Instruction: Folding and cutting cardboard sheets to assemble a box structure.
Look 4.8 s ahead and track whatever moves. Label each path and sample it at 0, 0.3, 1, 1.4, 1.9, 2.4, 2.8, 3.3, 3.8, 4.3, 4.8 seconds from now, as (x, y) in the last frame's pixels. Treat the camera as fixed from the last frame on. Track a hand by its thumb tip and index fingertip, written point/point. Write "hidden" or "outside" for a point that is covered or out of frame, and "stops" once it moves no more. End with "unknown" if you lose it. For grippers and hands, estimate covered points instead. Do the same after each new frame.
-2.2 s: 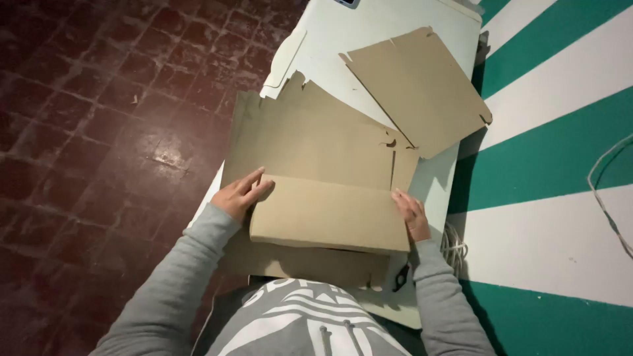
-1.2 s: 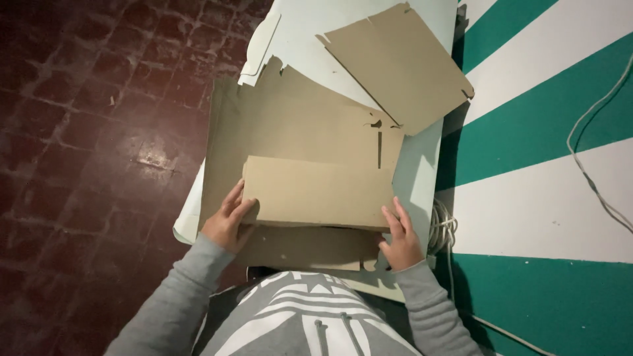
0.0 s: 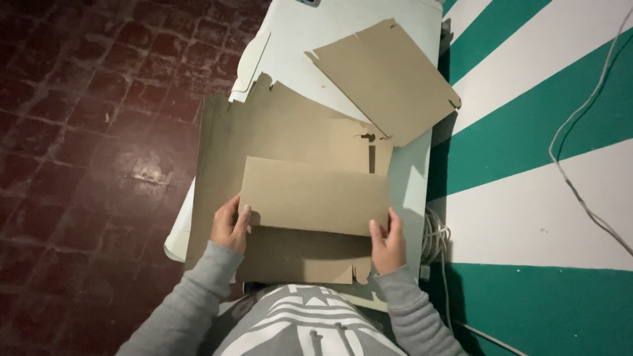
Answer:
folded cardboard box: (315, 196) (320, 188) (317, 191) (318, 143) (361, 47) (352, 44) stops
notched cardboard template sheet: (384, 81) (384, 81) (384, 81) (384, 81) (384, 81) (393, 80) (390, 62) (326, 143) (321, 143) (290, 174) (295, 186)
left hand: (249, 209)/(248, 195) (246, 195)/(240, 178) (243, 177)/(248, 175) (252, 170)/(252, 162) (266, 190)/(268, 188) (265, 191)/(267, 190) (265, 189)/(267, 186) (267, 194)/(256, 175) (269, 185)/(259, 168) (217, 218)/(212, 198) (221, 227)/(212, 203)
right hand: (373, 223)/(387, 210) (395, 211)/(391, 206) (394, 196)/(388, 194) (379, 177)/(371, 174) (407, 97)/(400, 100) (403, 123)/(402, 121) (429, 111)/(432, 117) (305, 238)/(296, 241) (425, 194)/(425, 192) (373, 206)/(382, 196) (371, 227)/(378, 218)

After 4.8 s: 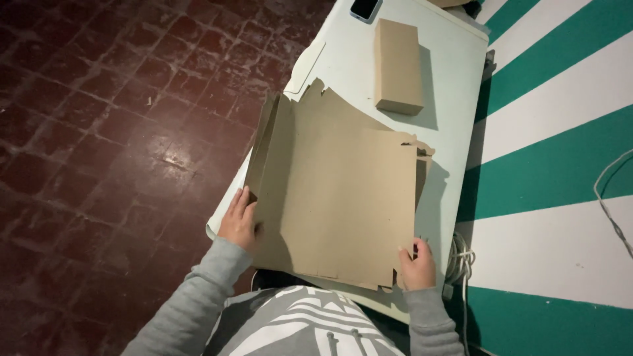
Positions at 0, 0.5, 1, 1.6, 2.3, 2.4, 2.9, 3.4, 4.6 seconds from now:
notched cardboard template sheet: (336, 198) (340, 196) (339, 193) (336, 191) (343, 183) (348, 177) (374, 129) (372, 137) (355, 160)
left hand: (257, 226)/(254, 202) (263, 223)/(262, 198) (260, 211)/(254, 196) (259, 200)/(253, 190) (263, 187)/(251, 177) (260, 181)/(246, 169) (258, 157)/(259, 135) (266, 176)/(273, 161) (259, 212)/(263, 201)
right hand: (401, 248)/(410, 240) (406, 254)/(406, 247) (398, 252)/(405, 245) (401, 251)/(405, 246) (409, 238)/(408, 221) (414, 237)/(411, 218) (432, 224)/(436, 197) (407, 228)/(407, 216) (410, 230)/(409, 216)

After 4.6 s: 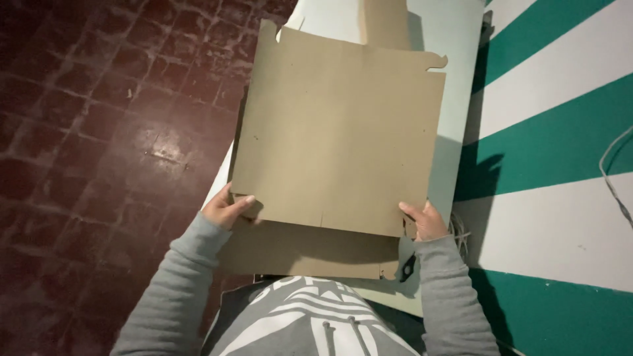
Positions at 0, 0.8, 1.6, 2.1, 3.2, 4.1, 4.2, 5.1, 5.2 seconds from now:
notched cardboard template sheet: (338, 133) (326, 129) (321, 137) (344, 133) (346, 121) (334, 117) stops
black-handled scissors: (408, 264) (408, 264) (408, 264) (421, 264) (428, 268) (351, 247) (351, 247) (354, 252) (354, 252)
left hand: (248, 196)/(253, 184) (305, 213)/(311, 220) (314, 213)/(316, 225) (330, 213)/(333, 228) (335, 209)/(344, 225) (333, 208)/(344, 222) (333, 208)/(345, 223) (334, 211)/(345, 228) (335, 214)/(345, 230)
right hand: (405, 204)/(404, 190) (396, 204)/(392, 191) (414, 260)/(425, 262) (415, 277)/(430, 271) (426, 274)/(434, 267) (357, 255)/(341, 269) (355, 257)/(342, 268) (346, 273)/(349, 280) (347, 271)/(347, 277)

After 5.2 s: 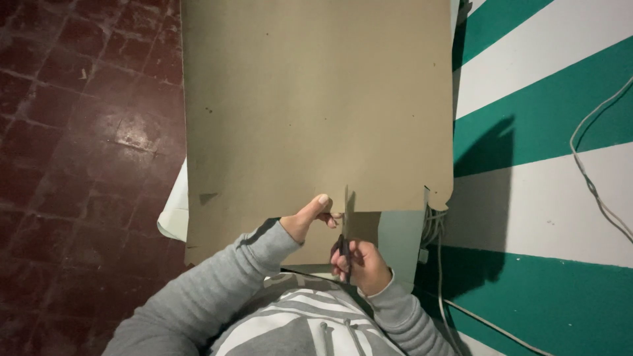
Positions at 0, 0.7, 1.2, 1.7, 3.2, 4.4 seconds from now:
notched cardboard template sheet: (318, 102) (328, 110) (329, 110) (327, 113) (318, 137) (321, 139)
black-handled scissors: (345, 235) (352, 236) (350, 237) (351, 233) (332, 249) (330, 245)
left hand: (323, 197)/(334, 214) (329, 204)/(337, 224) (329, 206)/(336, 225) (328, 209)/(332, 231) (311, 203)/(318, 219) (311, 205)/(318, 226)
right hand: (338, 254)/(338, 260) (343, 260)/(341, 257) (348, 252)/(341, 262) (351, 259)/(335, 247) (337, 261)/(322, 272) (333, 252)/(322, 271)

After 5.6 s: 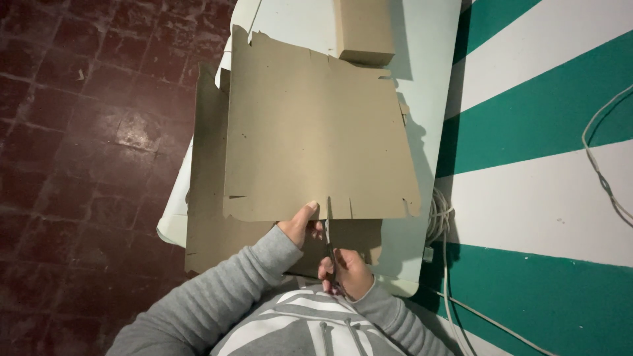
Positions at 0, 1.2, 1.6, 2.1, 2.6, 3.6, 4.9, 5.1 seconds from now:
notched cardboard template sheet: (319, 138) (317, 142) (319, 141) (301, 123) (306, 131) (303, 137) (410, 58) (410, 58)
black-handled scissors: (330, 244) (328, 237) (330, 238) (373, 262) (400, 234) (399, 242) stops
left hand: (311, 205)/(319, 224) (313, 207)/(321, 223) (313, 207)/(317, 227) (281, 185)/(290, 200) (275, 200)/(281, 205) (275, 201)/(280, 212) (219, 152)/(209, 142) (204, 149)/(190, 136)
right hand: (327, 259)/(327, 270) (327, 243)/(324, 255) (332, 240)/(319, 256) (369, 277)/(371, 274) (393, 248)/(399, 248) (383, 191)/(386, 180) (380, 147)/(378, 141) (367, 172)/(359, 161)

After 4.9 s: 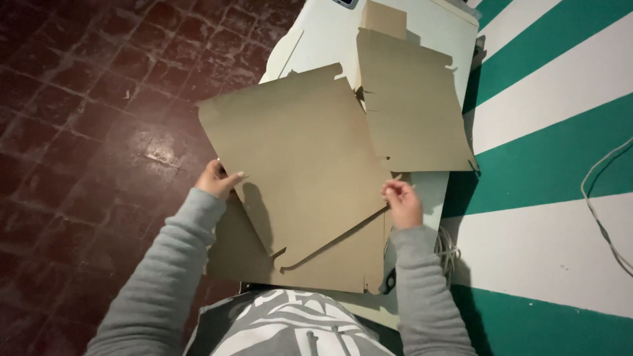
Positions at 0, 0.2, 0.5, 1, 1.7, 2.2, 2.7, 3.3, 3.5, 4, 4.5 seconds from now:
brown cardboard sheet: (297, 163) (293, 161) (281, 162) (324, 184) (326, 179) (327, 177) (328, 169) (319, 164) (321, 166) stops
left hand: (240, 174)/(232, 163) (227, 169)/(217, 156) (195, 164)/(188, 149) (249, 159)/(239, 148) (274, 260)/(289, 242) (282, 257)/(287, 247) (310, 239)/(296, 232) (313, 239)/(298, 222) (315, 238)/(298, 222) (306, 235)/(304, 205) (273, 221)/(281, 197)
right hand: (391, 189)/(390, 183) (376, 211)/(370, 200) (376, 242)/(365, 209) (370, 260)/(355, 235) (345, 266)/(344, 243) (348, 268)/(345, 250) (335, 243)/(347, 246) (329, 238)/(348, 236) (332, 235)/(350, 235) (340, 228)/(337, 207) (365, 226)/(364, 205)

